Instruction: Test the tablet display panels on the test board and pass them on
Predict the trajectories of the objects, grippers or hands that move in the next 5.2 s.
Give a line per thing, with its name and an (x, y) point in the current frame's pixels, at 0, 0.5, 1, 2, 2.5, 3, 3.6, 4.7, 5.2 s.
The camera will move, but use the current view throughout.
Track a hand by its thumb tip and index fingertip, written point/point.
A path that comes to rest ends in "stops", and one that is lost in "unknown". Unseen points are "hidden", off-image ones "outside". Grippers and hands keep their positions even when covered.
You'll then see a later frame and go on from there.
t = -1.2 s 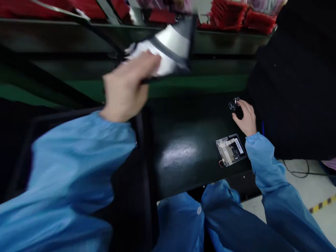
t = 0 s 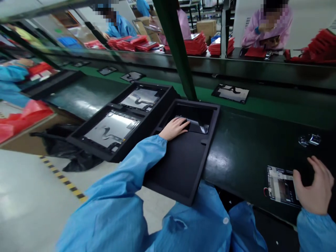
tablet display panel with clear film: (192, 119) (190, 107) (231, 154) (243, 148) stops
small test circuit board: (284, 186) (284, 186) (284, 186) (284, 186) (283, 181) (278, 178) stops
left hand: (187, 131)/(189, 123) (178, 102)/(180, 104) (257, 156)/(247, 154) unknown
right hand: (295, 170)/(310, 155) (301, 169)/(305, 157) (301, 168)/(302, 157) (304, 144)/(312, 131) (267, 185)/(274, 163) (258, 176)/(268, 159) (257, 180)/(264, 160) stops

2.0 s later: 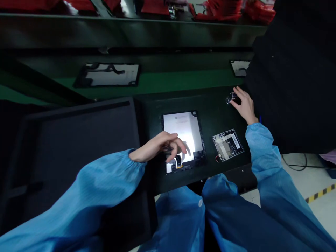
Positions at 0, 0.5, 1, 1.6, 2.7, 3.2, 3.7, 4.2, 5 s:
right hand: (232, 101)/(234, 87) (219, 151)/(217, 130) (210, 149)/(212, 129) (210, 153)/(209, 133) stops

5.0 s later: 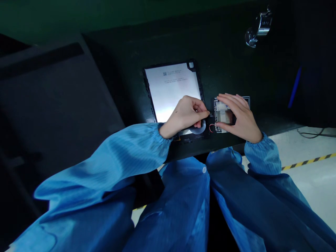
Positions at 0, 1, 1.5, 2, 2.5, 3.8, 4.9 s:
blue plastic pry stick: (295, 87) (295, 87) (295, 87) (295, 87) (295, 87) (194, 154) (266, 101)
left hand: (208, 113)/(208, 118) (209, 114)/(208, 119) (209, 114)/(207, 119) (209, 115)/(208, 119) (209, 115)/(209, 119) (167, 86)/(175, 81) (162, 83)/(171, 77)
right hand: (215, 123)/(214, 99) (214, 123)/(213, 99) (214, 123)/(213, 99) (215, 122)/(213, 99) (213, 110)/(214, 94) (186, 132)/(198, 140) (259, 85)/(262, 82)

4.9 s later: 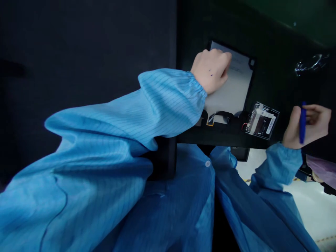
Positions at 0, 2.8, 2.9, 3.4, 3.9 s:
tablet display panel with clear film: (227, 87) (223, 93) (225, 93) (233, 92) (237, 93)
small test circuit board: (262, 121) (301, 123) (305, 123) (312, 124) (312, 124)
blue plastic pry stick: (303, 123) (310, 107) stops
left hand: (222, 68)/(226, 67) (202, 65)/(224, 61) (205, 65)/(225, 64) (210, 66)/(226, 62) (207, 73)/(219, 68)
right hand: (292, 109)/(297, 107) (272, 125)/(275, 117) (265, 126)/(266, 116) (251, 127)/(250, 112) outside

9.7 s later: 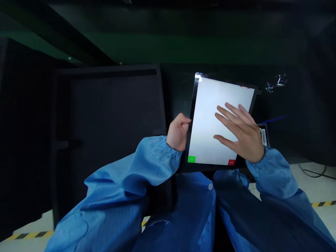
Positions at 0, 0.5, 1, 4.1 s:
tablet display panel with clear film: (220, 123) (217, 120) (212, 120) (181, 33)
left hand: (190, 119)/(200, 110) (188, 117)/(203, 104) (186, 118)/(199, 103) (182, 46)/(192, 36)
right hand: (212, 138)/(206, 118) (263, 130)/(260, 128) (257, 129)/(252, 128) (268, 89)/(281, 71)

